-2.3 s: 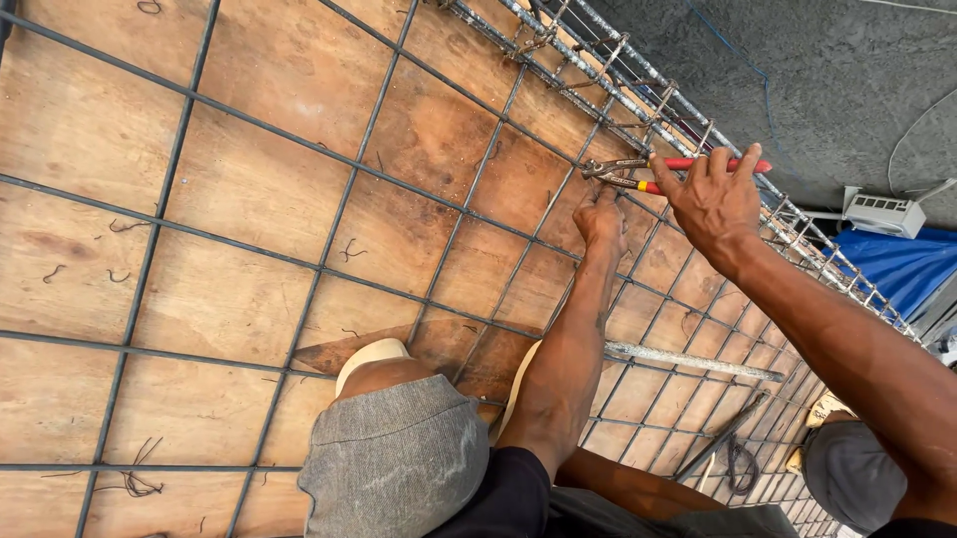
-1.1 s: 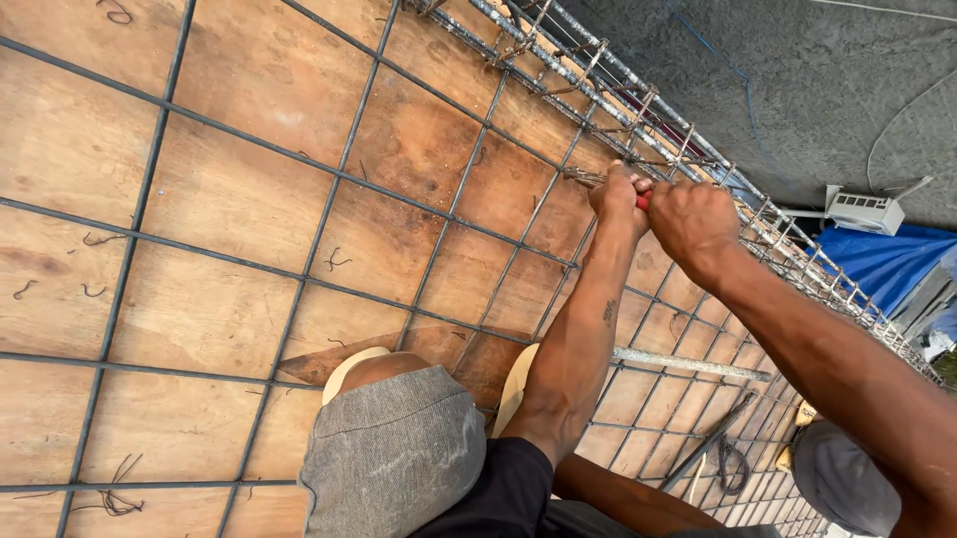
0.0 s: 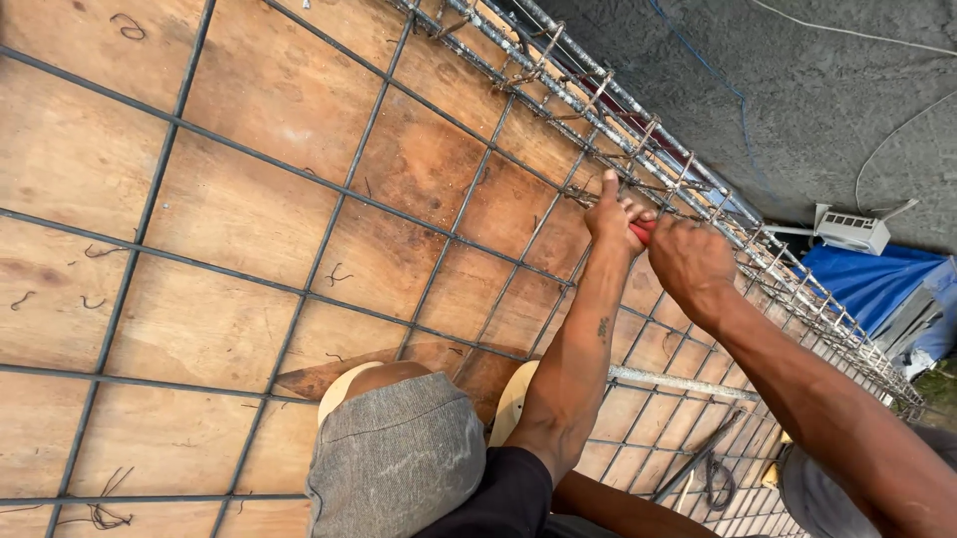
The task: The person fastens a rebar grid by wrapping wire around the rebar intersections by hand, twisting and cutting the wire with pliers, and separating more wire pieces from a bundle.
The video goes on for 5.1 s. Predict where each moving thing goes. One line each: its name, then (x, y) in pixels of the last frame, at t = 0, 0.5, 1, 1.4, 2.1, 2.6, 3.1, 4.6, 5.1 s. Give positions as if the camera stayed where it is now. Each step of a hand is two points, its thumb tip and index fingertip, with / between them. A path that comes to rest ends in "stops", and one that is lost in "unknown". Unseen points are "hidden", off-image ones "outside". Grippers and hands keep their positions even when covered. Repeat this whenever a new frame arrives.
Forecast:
red-handled pliers: (631, 224) (628, 225) (633, 228) (635, 225) (640, 227) (625, 283) (612, 279) stops
short piece of tie wire: hidden hidden hidden hidden hidden hidden (567, 237) (604, 300) (614, 299)
left hand: (602, 172)/(619, 198) (596, 181)/(612, 207) (599, 190)/(622, 206) (612, 190)/(631, 205) (612, 195)/(638, 205) (627, 231)/(618, 227) (550, 242)/(569, 239) (605, 292)/(591, 288) (606, 290)/(595, 285)
right hand: (668, 236)/(679, 229) (653, 265)/(672, 258) (651, 273)/(660, 276) (668, 253)/(681, 245) (652, 294)/(668, 254) (664, 336)/(649, 324) (622, 327)/(653, 312) (642, 329)/(630, 320) (628, 321)/(616, 317)

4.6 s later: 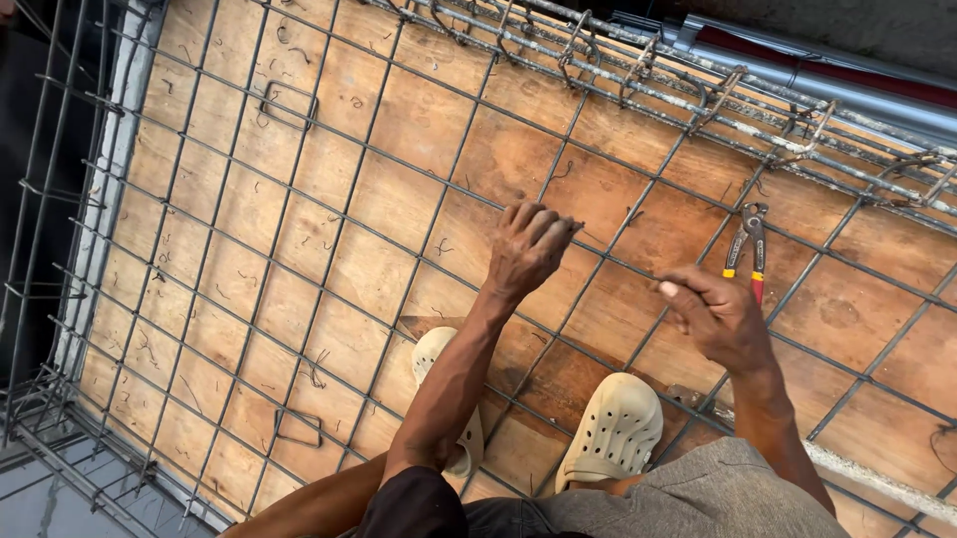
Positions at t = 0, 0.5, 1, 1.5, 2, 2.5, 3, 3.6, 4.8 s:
short piece of tie wire: (586, 239) (606, 242) (666, 228) (898, 265) (731, 217) (446, 134) (465, 242) (480, 172) (428, 167)
left hand: (582, 228)/(570, 225) (577, 222)/(570, 219) (616, 218)/(608, 215) (747, 115)/(753, 109) (675, 227)/(683, 213) (410, 158)/(419, 164) (460, 247)/(469, 244) (406, 195)/(401, 185) (424, 151)/(428, 146)
right hand: (662, 289)/(652, 281) (639, 276)/(630, 273) (705, 265)/(698, 255) (880, 281)/(865, 274) (756, 233)/(768, 220) (601, 165)/(605, 122) (470, 263)/(472, 264) (497, 176)/(503, 175) (435, 187)/(429, 184)

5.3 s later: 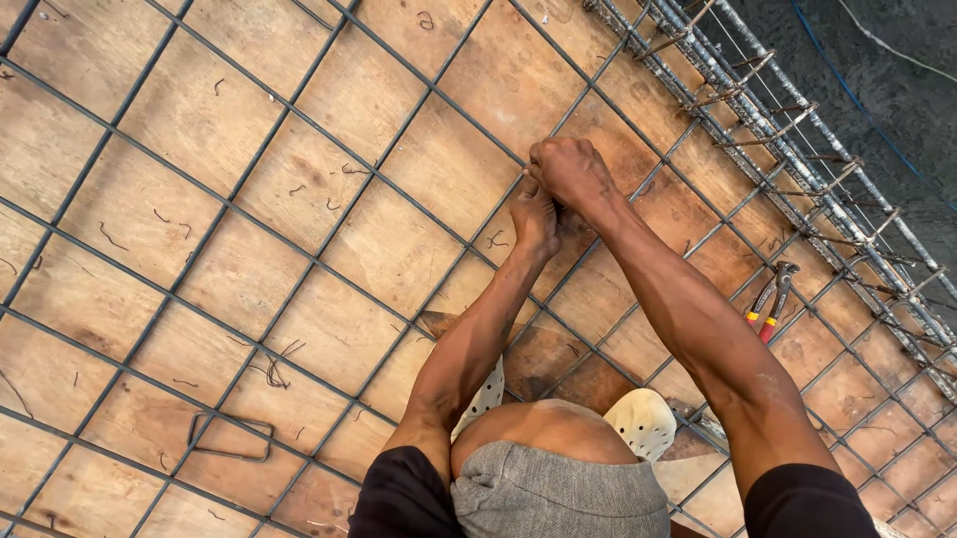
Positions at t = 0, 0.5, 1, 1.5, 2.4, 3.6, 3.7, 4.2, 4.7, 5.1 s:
red-handled pliers: (767, 314) (767, 314) (767, 314) (767, 314) (757, 326) (602, 160) (599, 159) (599, 190) (601, 173) (514, 65)
short piece of tie wire: (531, 170) (518, 175) (537, 172) (545, 182) (545, 194) (532, 177) (530, 176) (504, 175) (504, 175) hidden
left hand: (549, 166)/(557, 175) (547, 169)/(549, 175) (532, 170)/(537, 181) (533, 168)/(561, 176) (538, 180)/(550, 200) (553, 177)/(561, 183) (554, 177)/(562, 182) (615, 200)/(588, 160) (623, 160)/(596, 156) (520, 65)/(507, 56)
right hand: (529, 171)/(540, 168) (520, 174)/(536, 173) (545, 150)/(551, 170) (557, 176)/(552, 199) (731, 337)/(763, 335) (616, 172)/(592, 169) (611, 169)/(592, 164) (604, 228)/(612, 184) (622, 219)/(654, 174) (533, 108)/outside

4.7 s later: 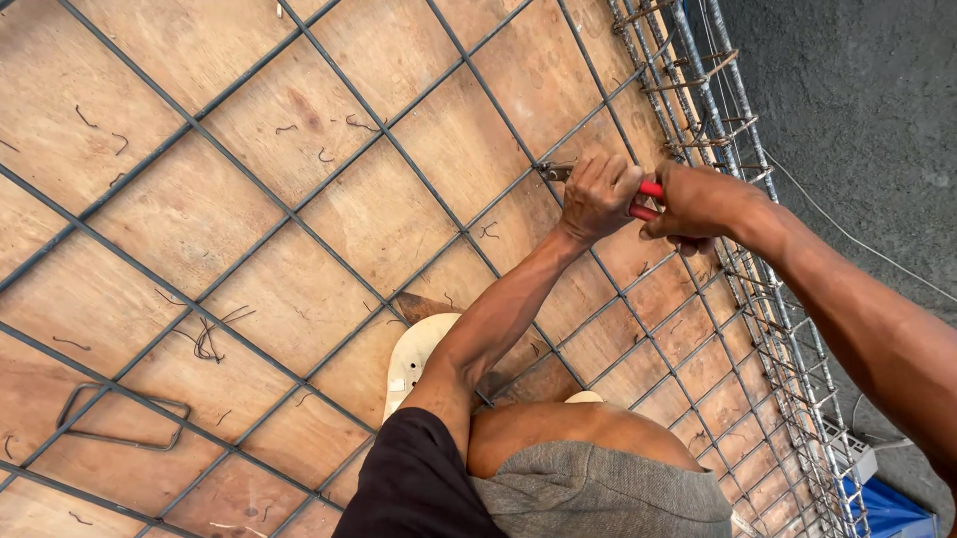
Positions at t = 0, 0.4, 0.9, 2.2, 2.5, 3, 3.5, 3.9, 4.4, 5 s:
red-handled pliers: (621, 188) (555, 65) (628, 108) (641, 136) (622, 146) (621, 127) (608, 137) (597, 165) (653, 251) (597, 299)
left hand: (656, 180)/(635, 171) (571, 68)/(559, 55) (629, 134)/(627, 102) (652, 166)/(639, 149) (662, 126)/(635, 105) (645, 152)/(644, 133) (627, 157)/(636, 126) (628, 185)/(623, 169) (565, 208)/(597, 235) (674, 272)/(665, 273)
right hand: (643, 233)/(672, 199) (612, 112)/(667, 14) (623, 51)/(663, 48) (724, 76)/(704, 116) (671, 86)/(664, 105) (692, 39)/(682, 91) (657, 52)/(640, 82) (638, 97)/(639, 73) (731, 314)/(728, 296) (681, 406)/(672, 372)

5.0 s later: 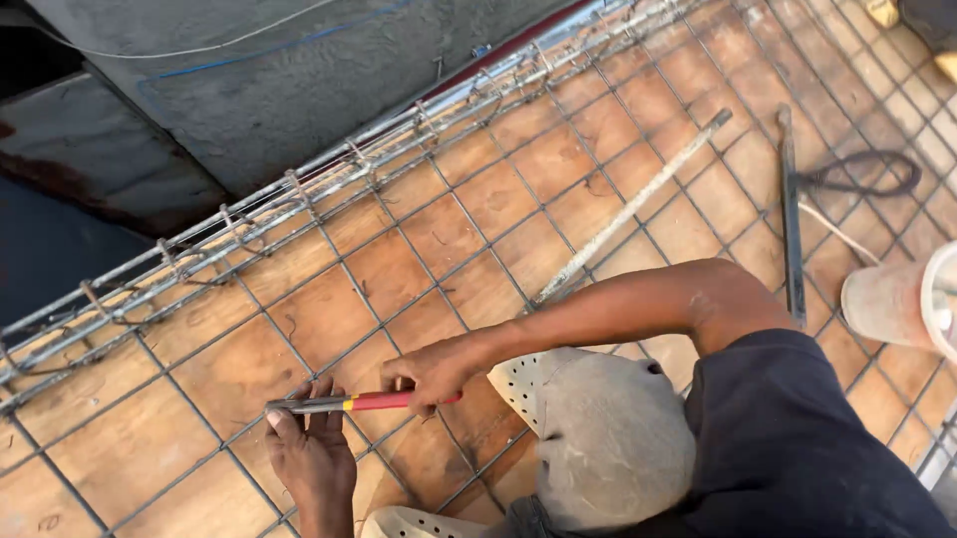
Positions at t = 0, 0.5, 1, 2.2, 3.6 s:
red-handled pliers: (359, 402) (506, 273) (670, 312) (676, 327) (676, 327)
looped bundle of tie wire: (855, 173) (855, 173) (855, 173) (918, 144) (795, 239)
left hand: (273, 415)/(290, 399) (307, 321)/(284, 333) (562, 199)/(555, 181) (572, 188)/(589, 157) (752, 290)/(748, 217)
right hand: (418, 415)/(394, 400) (535, 308)/(531, 285) (667, 322)/(683, 318) (941, 151)/(940, 143) (784, 269)/(803, 263)

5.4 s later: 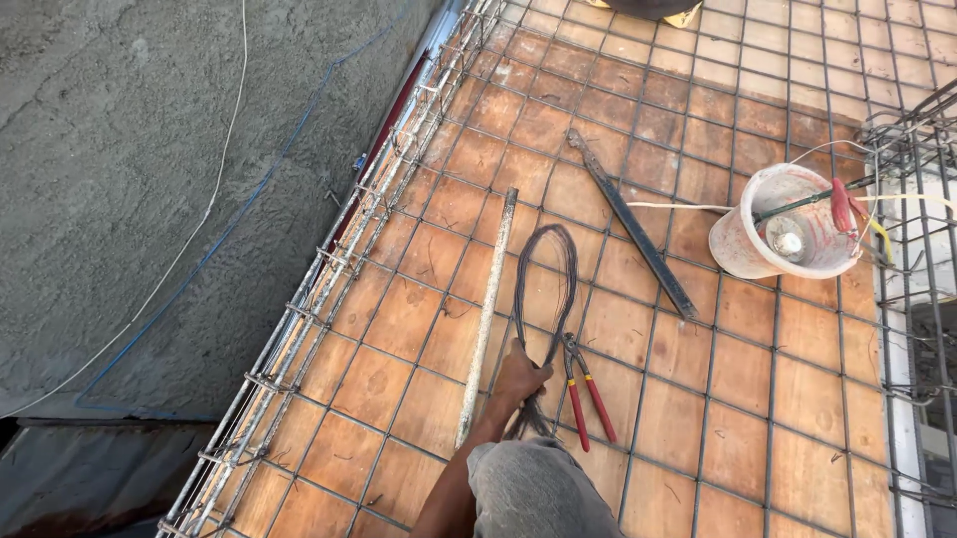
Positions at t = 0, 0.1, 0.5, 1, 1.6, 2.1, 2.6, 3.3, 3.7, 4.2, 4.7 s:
looped bundle of tie wire: (541, 321) (562, 324) stops
long strand of tie wire: hidden hidden (430, 280) (470, 309) (472, 323) (473, 334) (513, 321) (546, 323) (535, 335) (521, 324) (445, 367)
left hand: (557, 365)/(525, 337) (578, 357)/(539, 321) (425, 276)/(445, 271) (463, 316)/(485, 314) (453, 358)/(469, 370) (422, 362)/(421, 363) (457, 357)/(453, 346) (454, 374)/(460, 348) (463, 384)/(467, 358) (474, 376)/(467, 371) (403, 385)/(399, 370)

